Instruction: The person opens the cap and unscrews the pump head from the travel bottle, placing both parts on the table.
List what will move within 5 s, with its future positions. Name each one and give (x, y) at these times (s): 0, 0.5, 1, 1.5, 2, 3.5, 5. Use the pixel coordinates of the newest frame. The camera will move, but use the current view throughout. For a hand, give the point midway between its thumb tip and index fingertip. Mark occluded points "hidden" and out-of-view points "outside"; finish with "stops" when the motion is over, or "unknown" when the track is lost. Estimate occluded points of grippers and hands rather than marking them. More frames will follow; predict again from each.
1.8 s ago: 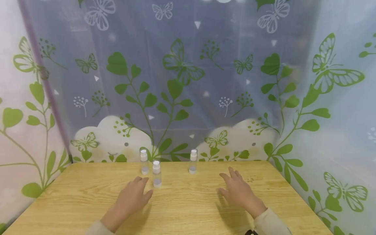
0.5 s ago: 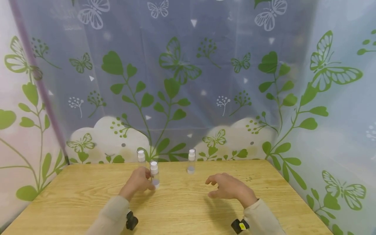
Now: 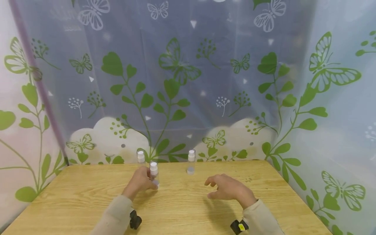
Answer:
clear travel bottle: (154, 178) (155, 179) (160, 182) (164, 195) (165, 201) (169, 215) (173, 220)
clear plastic cap: (153, 165) (155, 165) (167, 169) (178, 184) (181, 193) (186, 209) (190, 215)
white pump head: (154, 170) (155, 170) (164, 174) (174, 188) (175, 196) (180, 211) (184, 216)
left hand: (157, 180) (158, 181) (160, 187) (166, 197) (167, 203) (169, 214) (173, 220)
right hand: (205, 188) (206, 188) (205, 189) (205, 189) (204, 191) (194, 196) (182, 213)

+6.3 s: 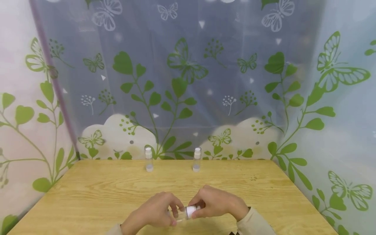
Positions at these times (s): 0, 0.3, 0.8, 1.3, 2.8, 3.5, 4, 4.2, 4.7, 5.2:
clear travel bottle: (181, 214) (181, 214) (181, 213) (181, 214) (170, 207) stops
clear plastic cap: (197, 210) (198, 209) (197, 209) (198, 208) (211, 190) (218, 181) hidden hidden hidden hidden
white pump head: (191, 211) (191, 211) (191, 210) (191, 210) (180, 203) stops
left hand: (179, 213) (179, 213) (179, 212) (179, 213) (168, 207) stops
right hand: (189, 209) (189, 209) (189, 208) (188, 208) (206, 189) (216, 180) (220, 177) (220, 176) (213, 177) (210, 178)

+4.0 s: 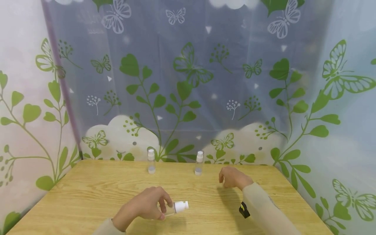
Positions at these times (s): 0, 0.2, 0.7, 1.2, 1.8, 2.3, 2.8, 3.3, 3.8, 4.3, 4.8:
clear travel bottle: (170, 210) (170, 210) (170, 210) (170, 209) (170, 209) (170, 210) (173, 212) (173, 213) (175, 214) stops
right hand: (222, 181) (222, 180) (215, 180) (212, 181) (205, 174) (192, 188) (188, 199) (184, 203) (184, 206) stops

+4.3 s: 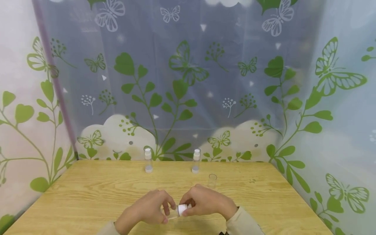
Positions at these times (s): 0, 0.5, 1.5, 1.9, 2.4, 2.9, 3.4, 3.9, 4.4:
right hand: (181, 208) (182, 206) (179, 200) (182, 200) (180, 202) (180, 200) (180, 196) (180, 199) (182, 203)

